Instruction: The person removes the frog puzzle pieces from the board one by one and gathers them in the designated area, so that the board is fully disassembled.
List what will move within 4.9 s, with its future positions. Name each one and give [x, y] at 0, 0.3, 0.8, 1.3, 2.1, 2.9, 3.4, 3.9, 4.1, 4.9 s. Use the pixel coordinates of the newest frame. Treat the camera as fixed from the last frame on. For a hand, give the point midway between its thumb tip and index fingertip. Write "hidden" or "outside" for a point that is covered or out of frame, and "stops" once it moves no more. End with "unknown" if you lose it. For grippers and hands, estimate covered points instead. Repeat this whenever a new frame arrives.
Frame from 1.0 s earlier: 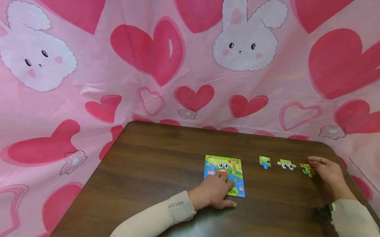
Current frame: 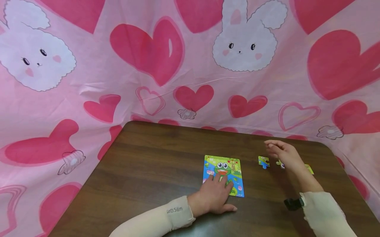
blue puzzle piece with pink lotus: [210, 174] [210, 174] [210, 174] [210, 174] [210, 174] [210, 174] [210, 173] [210, 172] [212, 171] [221, 165]
left hand: [236, 199] [236, 201] [238, 201] [239, 202] [241, 203] stops
right hand: [268, 144] [256, 143] [242, 144] [234, 145] [217, 156] [209, 161] [209, 166] [209, 168] [209, 168] [218, 160]

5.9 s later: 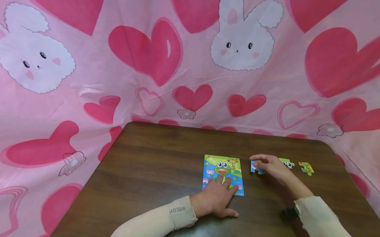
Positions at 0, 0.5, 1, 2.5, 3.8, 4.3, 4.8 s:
blue puzzle piece with pink lotus: [257, 167] [262, 173] [268, 178] stops
right hand: [252, 162] [258, 169] [264, 172] [266, 163] [227, 158] [221, 159] [218, 160]

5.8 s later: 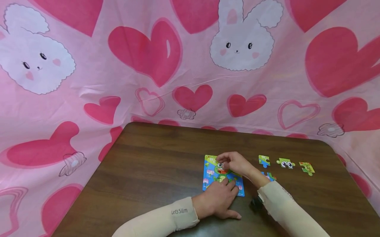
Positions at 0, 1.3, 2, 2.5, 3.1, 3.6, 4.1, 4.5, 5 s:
puzzle piece with frog mouth: [222, 173] [223, 173] [223, 172] [224, 170] [239, 167] [260, 168] [278, 173] [288, 178] [291, 182]
right hand: [220, 165] [221, 165] [221, 165] [222, 161] [238, 156] [257, 157] [276, 163] [285, 169] [289, 173]

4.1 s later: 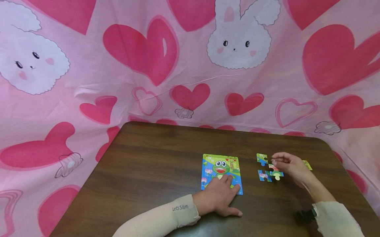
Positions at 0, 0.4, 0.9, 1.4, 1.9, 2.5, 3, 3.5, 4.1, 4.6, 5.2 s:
puzzle piece with frog mouth: [276, 172] [286, 177] [288, 180] stops
left hand: [241, 204] [241, 204] [242, 203] [241, 202] [241, 203] [239, 203] [234, 203] [235, 203] stops
right hand: [274, 162] [282, 168] [287, 171] [287, 170] [291, 169] [281, 165] [265, 161] [246, 161] [231, 161] [227, 164] [229, 166]

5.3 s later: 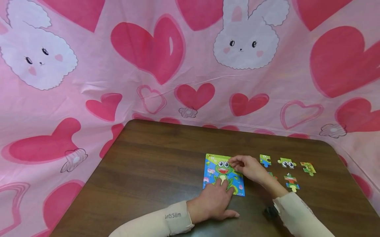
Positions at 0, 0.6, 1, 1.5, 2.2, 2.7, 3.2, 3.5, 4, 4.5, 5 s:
blue and green edge puzzle piece: [236, 174] [235, 174] [235, 173] [245, 170] [277, 171] [299, 180] [311, 185] [318, 188] stops
right hand: [232, 167] [233, 170] [234, 166] [244, 162] [277, 164] [296, 173] unknown

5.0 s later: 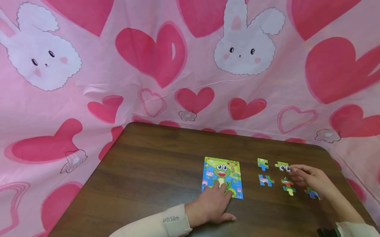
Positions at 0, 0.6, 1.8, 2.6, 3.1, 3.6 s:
right hand: [293, 170] [249, 159] [217, 163] [208, 165] [206, 167] [206, 175]

